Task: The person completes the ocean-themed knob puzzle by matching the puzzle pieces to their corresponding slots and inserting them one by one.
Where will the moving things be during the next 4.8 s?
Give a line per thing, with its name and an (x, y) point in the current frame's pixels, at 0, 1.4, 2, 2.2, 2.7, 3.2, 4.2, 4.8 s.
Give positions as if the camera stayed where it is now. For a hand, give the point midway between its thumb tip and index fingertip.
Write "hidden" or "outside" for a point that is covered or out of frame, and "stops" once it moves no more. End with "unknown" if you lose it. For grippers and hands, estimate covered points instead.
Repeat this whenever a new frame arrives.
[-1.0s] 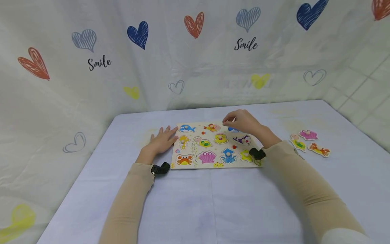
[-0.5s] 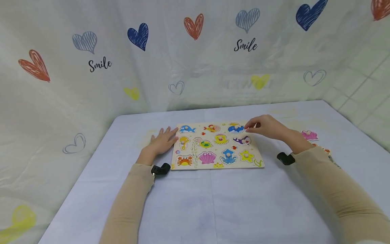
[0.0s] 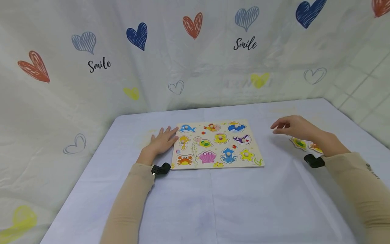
green turtle puzzle piece: (299, 144) (298, 140) (279, 131) (267, 130) (241, 136) (221, 138) (203, 142) (203, 142)
right hand: (278, 131) (305, 140) (285, 133) (273, 132) (246, 136) (227, 139) (209, 143) (207, 143)

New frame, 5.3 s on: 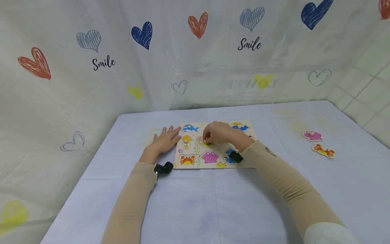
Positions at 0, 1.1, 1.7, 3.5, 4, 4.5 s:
pink shell puzzle piece: (313, 136) (313, 136) (313, 136) hidden (304, 128) (285, 130)
right hand: (210, 143) (247, 126) (282, 121) unknown

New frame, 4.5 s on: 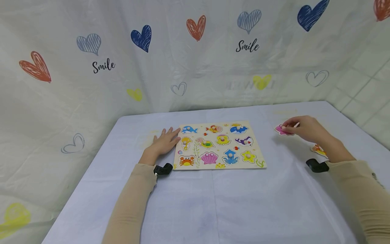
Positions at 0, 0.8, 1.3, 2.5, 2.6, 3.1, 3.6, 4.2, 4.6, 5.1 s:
pink shell puzzle piece: (283, 130) (255, 138) (235, 145) (209, 159) stops
right hand: (290, 128) (259, 137) (240, 144) (212, 158) (212, 158) (212, 158) (212, 159) (217, 151) (237, 147) (273, 143)

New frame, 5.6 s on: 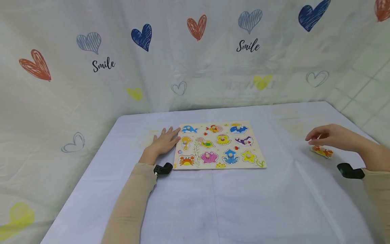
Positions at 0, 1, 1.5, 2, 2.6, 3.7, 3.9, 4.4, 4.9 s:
orange crab puzzle piece: (322, 151) (320, 150) (320, 150) (320, 150) (312, 139) (239, 140) (228, 142) (203, 152) (189, 160)

